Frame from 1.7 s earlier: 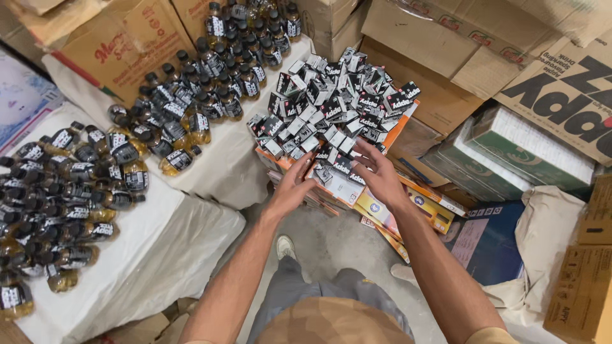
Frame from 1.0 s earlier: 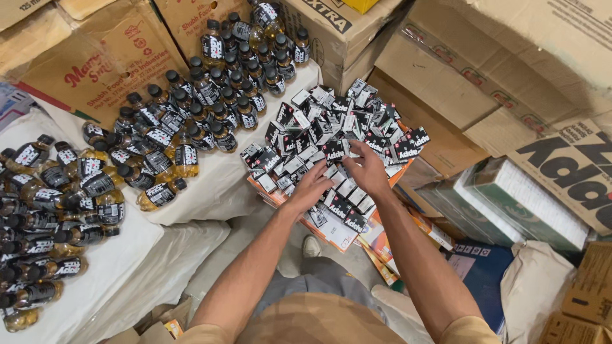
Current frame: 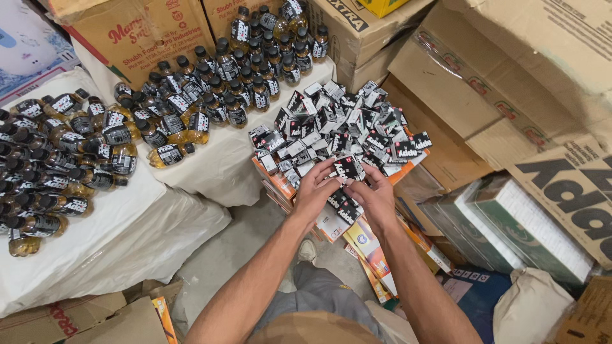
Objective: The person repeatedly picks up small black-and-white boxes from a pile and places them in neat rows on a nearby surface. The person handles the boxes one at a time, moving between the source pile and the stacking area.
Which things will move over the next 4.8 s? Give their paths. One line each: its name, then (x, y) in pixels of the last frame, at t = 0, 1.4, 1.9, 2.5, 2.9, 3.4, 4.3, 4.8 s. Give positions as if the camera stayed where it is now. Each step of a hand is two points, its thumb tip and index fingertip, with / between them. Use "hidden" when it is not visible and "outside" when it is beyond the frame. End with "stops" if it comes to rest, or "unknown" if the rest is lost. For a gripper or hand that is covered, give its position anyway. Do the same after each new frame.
small black-and-white Appy carton: (346, 169) outside outside outside outside outside outside outside
left hand: (340, 180)/(330, 157) outside outside outside outside outside outside outside
right hand: (347, 183)/(356, 164) outside outside outside outside outside outside outside

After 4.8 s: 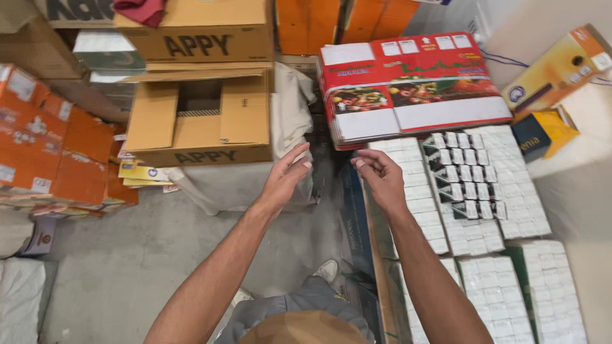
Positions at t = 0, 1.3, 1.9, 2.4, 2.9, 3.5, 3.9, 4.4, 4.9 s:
left hand: (309, 165)/(308, 143) outside outside outside outside outside outside outside outside
right hand: (359, 162)/(359, 150) outside outside outside outside outside outside outside outside

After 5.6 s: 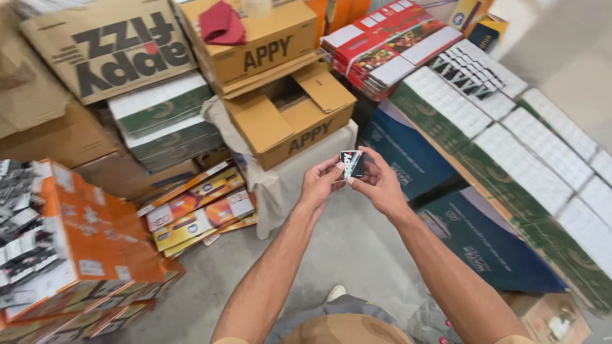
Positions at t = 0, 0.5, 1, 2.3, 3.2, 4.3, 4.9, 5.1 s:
small black-and-white Appy carton: (353, 163) (465, 140) (488, 109) (482, 96) (479, 95) (479, 95) (479, 95) hidden
left hand: (345, 164)/(342, 156) (467, 132)/(462, 126) (489, 97)/(494, 87) (498, 85)/(485, 89) (499, 90)/(487, 93) (443, 56)/(445, 58) (304, 145)/(306, 141) (246, 215)/(248, 210)
right hand: (347, 183)/(359, 147) (475, 142)/(491, 120) (495, 104)/(506, 95) (494, 93)/(493, 94) (536, 59)/(523, 71) (473, 57)/(468, 52) (348, 112)/(339, 106) (294, 158)/(284, 152)

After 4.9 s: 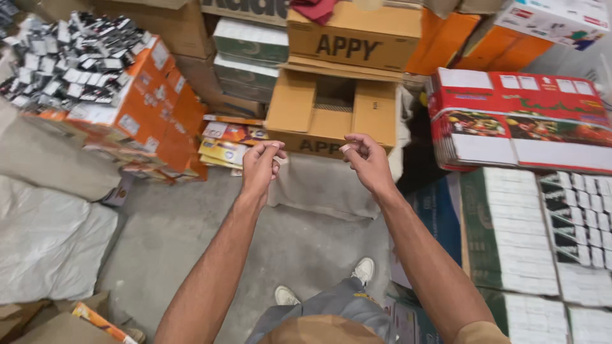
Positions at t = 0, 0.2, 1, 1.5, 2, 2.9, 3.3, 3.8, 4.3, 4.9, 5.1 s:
small black-and-white Appy carton: hidden hidden (62, 106) (62, 106) (59, 103) (30, 79) (11, 53) (37, 72) (136, 110) (378, 241) (444, 275)
left hand: (277, 147)/(283, 146) (173, 163)/(181, 161) (7, 124)/(14, 120) outside (25, 107)/(39, 108) (11, 78)/(22, 81) (2, 60)/outside (40, 85)/(32, 63) (143, 122)/(149, 93) (367, 245)/(390, 218) (428, 273)/(454, 250)
right hand: (345, 150)/(345, 139) (254, 151)/(255, 140) (63, 90)/(66, 83) (27, 69)/(32, 65) (31, 93)/(51, 89) outside/(1, 55) outside (18, 73)/(20, 50) (128, 117)/(141, 93) (372, 254)/(401, 235) (443, 286)/(471, 270)

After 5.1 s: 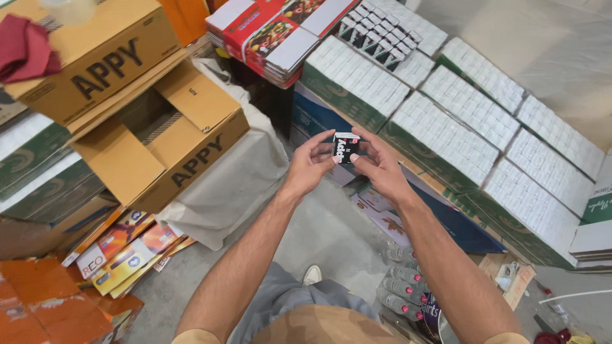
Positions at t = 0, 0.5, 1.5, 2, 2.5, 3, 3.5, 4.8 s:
small black-and-white Appy carton: (345, 148) (386, 106) (429, 56) (425, 47) stops
left hand: (339, 158)/(335, 129) (381, 109)/(383, 90) (437, 58)/(421, 53) (425, 61)/(420, 61) outside (290, 39)/(287, 32) (104, 227)/(98, 214) outside
right hand: (352, 155)/(353, 128) (391, 104)/(400, 92) (435, 55)/(439, 45) (435, 44)/(440, 31) outside (332, 25)/(326, 16) (162, 156)/(149, 149) outside

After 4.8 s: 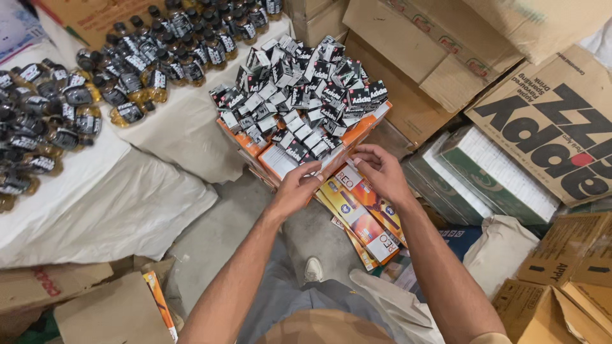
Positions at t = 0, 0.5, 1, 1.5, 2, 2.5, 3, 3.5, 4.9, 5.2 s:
small black-and-white Appy carton: (360, 97) (360, 97) (360, 93) (371, 89) (382, 158) outside outside outside outside outside
left hand: (321, 177)/(321, 159) (346, 122)/(347, 103) (357, 107)/(346, 96) (366, 95)/(362, 76) (370, 161)/(373, 139) (451, 337)/(468, 313) outside outside outside outside
right hand: (354, 162)/(354, 146) (367, 105)/(377, 95) (364, 99)/(370, 97) (371, 99)/(381, 83) (374, 170)/(391, 140) outside/(492, 338) outside outside outside outside

